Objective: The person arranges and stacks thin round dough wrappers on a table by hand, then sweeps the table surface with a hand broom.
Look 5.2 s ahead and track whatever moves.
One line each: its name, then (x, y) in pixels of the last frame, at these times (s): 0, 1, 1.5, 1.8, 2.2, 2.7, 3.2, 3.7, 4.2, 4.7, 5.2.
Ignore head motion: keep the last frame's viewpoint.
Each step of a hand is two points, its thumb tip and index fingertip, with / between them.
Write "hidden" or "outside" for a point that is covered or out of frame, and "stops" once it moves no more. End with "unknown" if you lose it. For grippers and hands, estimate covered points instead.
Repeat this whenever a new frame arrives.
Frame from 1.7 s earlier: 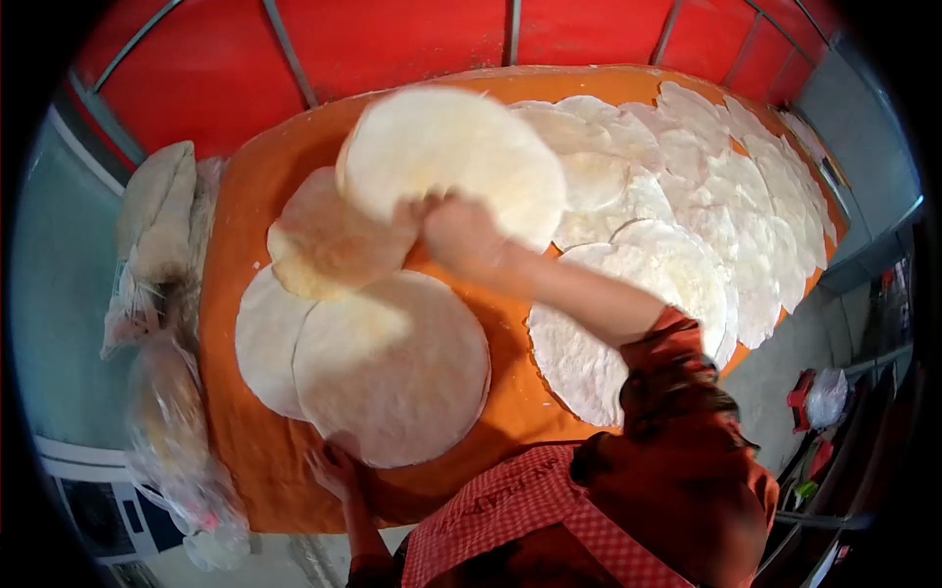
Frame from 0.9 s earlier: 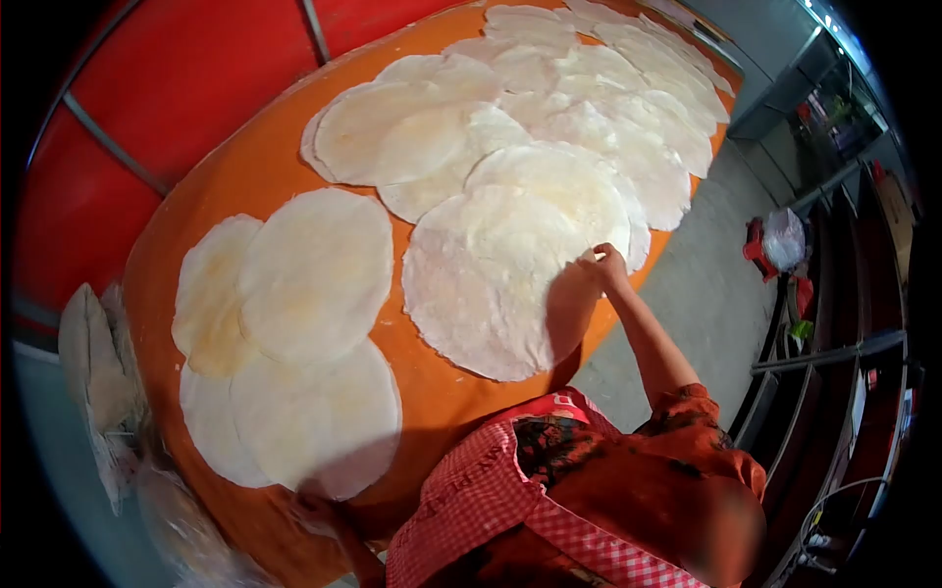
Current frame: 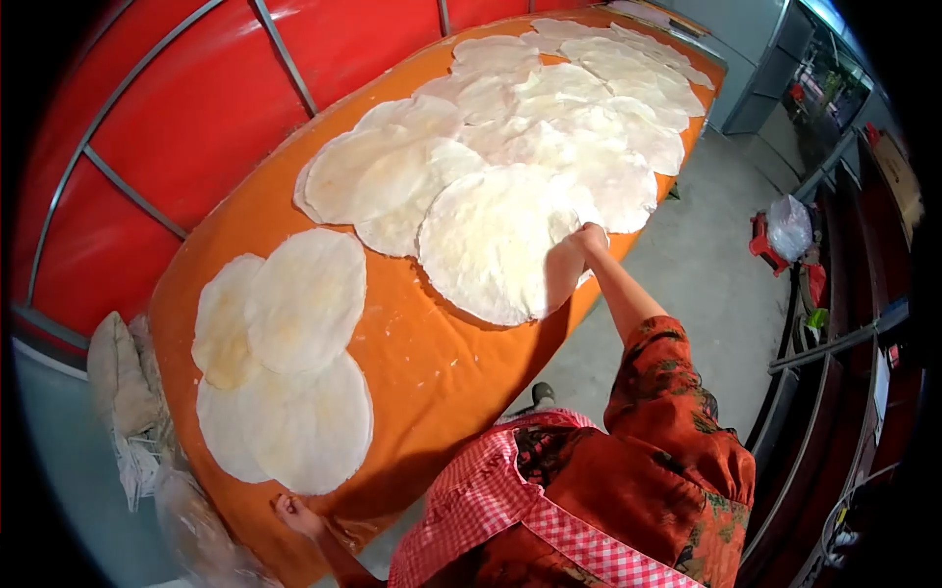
pale round dough wrapper: (505, 243) (515, 227) (372, 301) (326, 438) (311, 504) (276, 500) (260, 499) (241, 417) (383, 313) (383, 303) (378, 305)
brown-spotted dough wrapper: hidden (530, 220) (530, 220) (530, 220) (525, 226) (470, 146) (383, 360) (422, 408) stops
left hand: (292, 500)/(286, 495) (536, 311)/(508, 284) (386, 323)/(396, 329) (316, 461)/(317, 447) (273, 505)/(265, 499) (238, 534)/(225, 521) (224, 526)/(217, 521) (200, 430)/(194, 402) (355, 385)/(349, 381) (362, 376)/(350, 379) (352, 377)/(339, 379)
right hand: (574, 238)/(578, 235) (553, 180)/(552, 177) (574, 195)/(580, 190) (589, 198)/(600, 200) (577, 195)/(581, 199) (476, 93)/(465, 83) (448, 398)/(432, 398) (473, 355)/(469, 348) (490, 233)/(491, 233) (475, 206)/(483, 208) (469, 201)/(479, 200)

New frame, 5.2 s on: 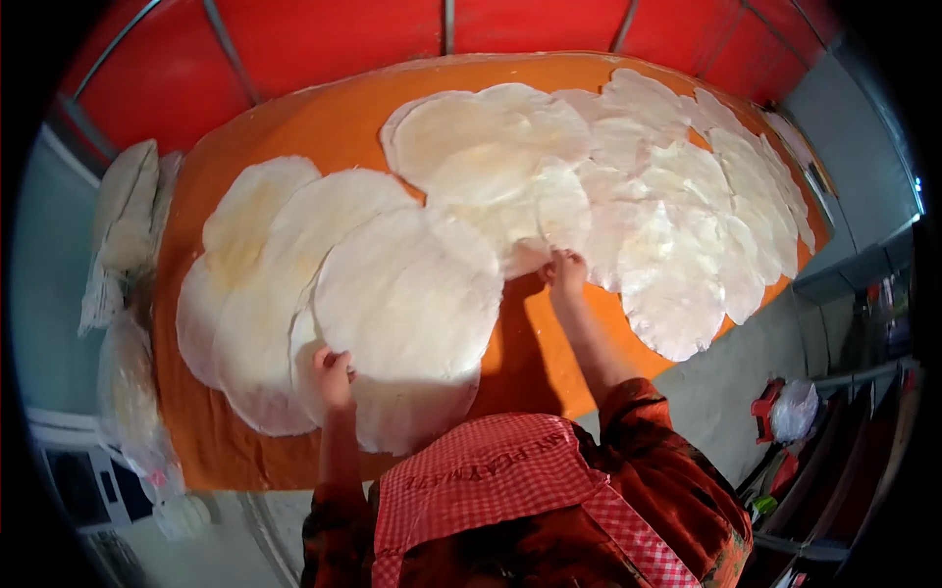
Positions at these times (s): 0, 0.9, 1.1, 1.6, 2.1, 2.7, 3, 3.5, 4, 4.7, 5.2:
pale round dough wrapper: (408, 294) (390, 315) (394, 314) (304, 328) (304, 328) (304, 328) (304, 328) (304, 328) (304, 328) (304, 328) hidden
dimpled round dough wrapper: (508, 206) (529, 240) (529, 232) (466, 229) (445, 312) (449, 313) (455, 313) (469, 301) (577, 206) (424, 323) (391, 291)
white round dough wrapper: hidden hidden hidden hidden hidden hidden hidden (401, 339) (423, 326) hidden hidden
left hand: (346, 354)/(333, 348) (336, 368)/(326, 363) (336, 368)/(319, 361) (346, 353)/(374, 327) (354, 355)/(383, 334) (361, 346)/(390, 327) (396, 355)/(395, 338) (400, 356)/(397, 344) (365, 365)/(367, 361) (327, 363)/(351, 346) (320, 332)/(321, 319)
right hand: (554, 247)/(563, 253) (585, 292)/(599, 292) (576, 275)/(579, 278) (464, 325)/(431, 298) (409, 390)/(417, 336) (393, 379)/(414, 327) (389, 386)/(409, 333) (492, 296)/(488, 295) (623, 193)/(611, 176) (488, 398)/(479, 388) (540, 379)/(540, 373)

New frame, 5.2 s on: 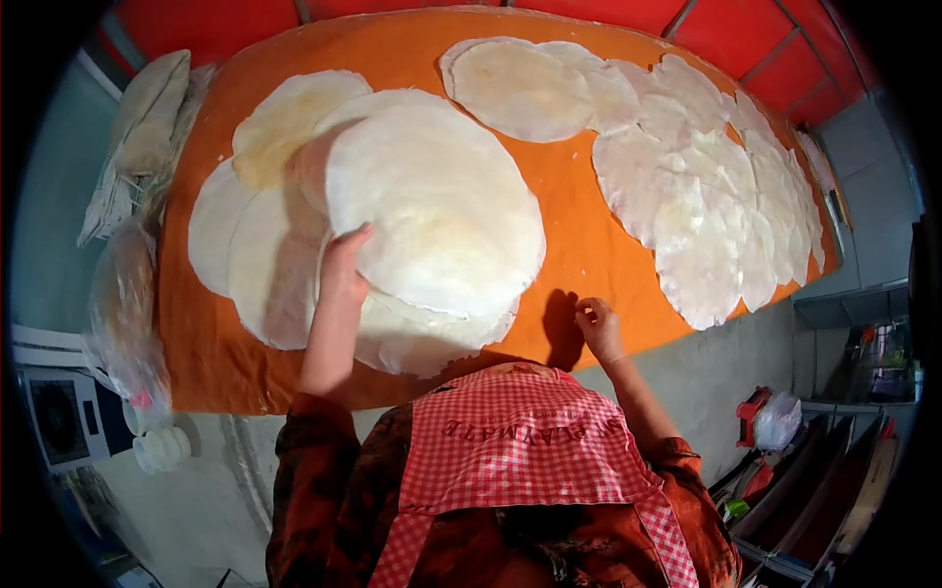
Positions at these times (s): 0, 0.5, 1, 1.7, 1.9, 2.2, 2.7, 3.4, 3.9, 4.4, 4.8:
brown-spotted dough wrapper: (417, 338) (417, 338) (417, 338) (417, 338) (417, 338) (417, 338) (417, 338) (423, 269) (420, 252) (406, 320) (406, 320)
dimpled round dough wrapper: (436, 209) (427, 227) (431, 258) (408, 229) (433, 205) (442, 227) (435, 194) (629, 195) (609, 89) (440, 218) (440, 219)
left hand: (371, 227)/(370, 216) (366, 261)/(362, 265) (384, 322)/(387, 321) (355, 295)/(354, 291) (366, 297)/(358, 291) (360, 285)/(361, 282) (335, 271)/(322, 266) (344, 263)/(343, 259) (330, 244)/(328, 241) (322, 279)/(321, 274) (377, 253)/(373, 253)
right hand: (579, 315)/(578, 309) (575, 314)/(577, 312) (576, 315)/(578, 311) (467, 240)/(447, 228) (447, 262)/(426, 237) (437, 299)/(431, 284) (471, 226)/(450, 211) (725, 212)/(722, 186) (721, 173)/(718, 143) (474, 308)/(464, 287) (559, 314)/(561, 304)

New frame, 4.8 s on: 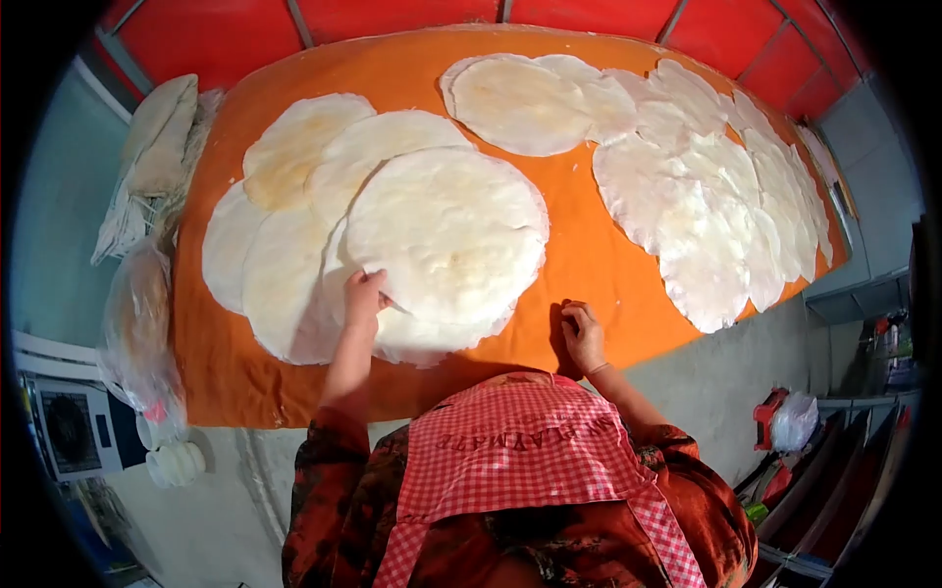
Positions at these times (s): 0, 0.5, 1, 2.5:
dimpled round dough wrapper: (446, 235) (449, 222) (432, 258) (432, 258)
yellowish round dough wrapper: (520, 106) (520, 106) (520, 106) (526, 28)
left hand: (385, 269)/(382, 269) (380, 242)/(379, 237) (343, 331)/(332, 324) (475, 329)/(466, 304)
right hand: (565, 323)/(566, 313) (570, 323)/(571, 319) (573, 321)/(573, 318) (565, 31)/(568, 37)

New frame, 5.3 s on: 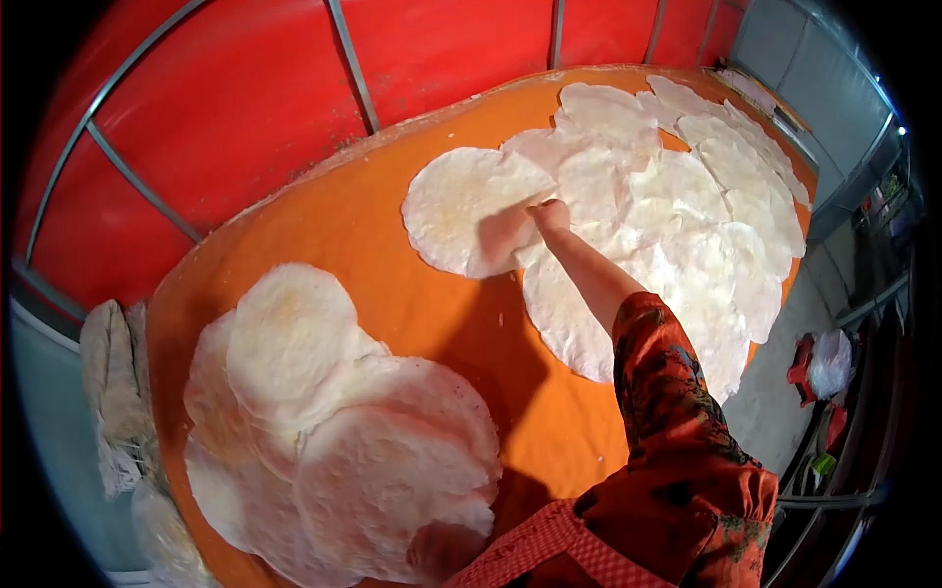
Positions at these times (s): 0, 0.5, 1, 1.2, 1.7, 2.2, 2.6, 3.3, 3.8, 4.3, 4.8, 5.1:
thin round dough wrapper: (475, 210) (475, 165) (484, 208) (475, 204) (351, 297) (361, 305) stops
thin round dough wrapper: hidden hidden hidden hidden hidden (668, 302) (668, 302) (666, 339) (677, 343) (623, 305) (476, 441) (476, 441)
right hand: (529, 211)/(535, 206) (521, 167)/(521, 161) (548, 206)/(550, 208) (519, 184)/(521, 187) (391, 357)/(364, 347) (569, 452)/(569, 443) (685, 341)/(691, 329) (737, 333)/(737, 335) (753, 341)/(744, 334) (692, 364)/(667, 317) (610, 494)/(607, 484) (645, 431)/(645, 433)

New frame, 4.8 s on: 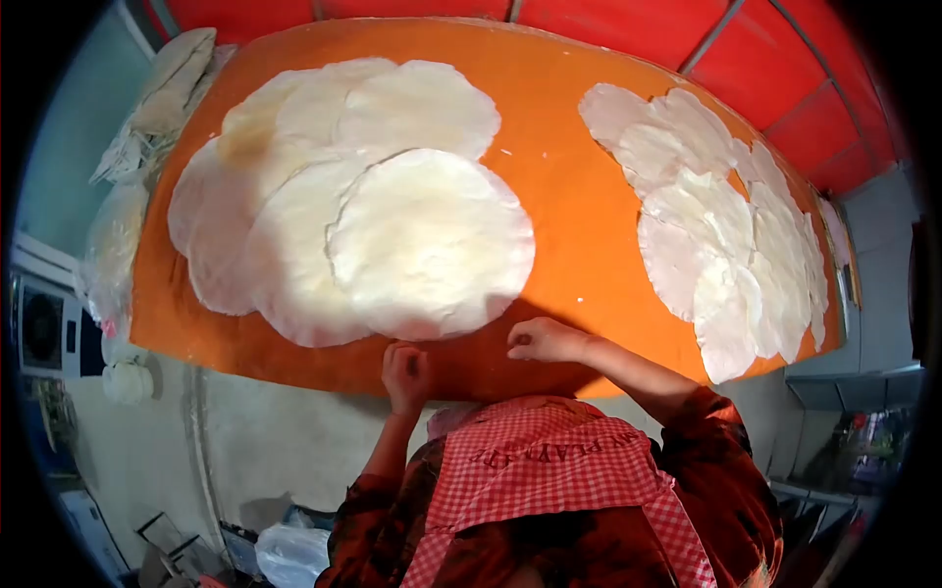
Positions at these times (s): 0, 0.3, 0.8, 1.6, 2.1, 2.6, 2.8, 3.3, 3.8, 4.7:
creased round dough wrapper: (652, 151) (652, 151) (652, 151) (660, 163) (655, 163) (686, 136) (670, 178) (669, 174) (698, 97) (560, 175)
left hand: (422, 353)/(418, 357) (490, 349)/(486, 348) (560, 317)/(557, 311) (557, 313)/(552, 304) (553, 309)/(545, 304) (547, 315)/(543, 309) (547, 316)/(543, 307) (551, 314)/(546, 305) (552, 314)/(548, 304) (519, 193)/(518, 195)
right hand: (511, 352)/(514, 346) (575, 326)/(573, 332) (661, 265)/(656, 267) (678, 150)/(671, 152) (684, 153)/(686, 157) (716, 156)/(723, 164) (714, 204)/(714, 213) (708, 189)/(710, 196) (693, 66)/(686, 62) (637, 354)/(640, 355)

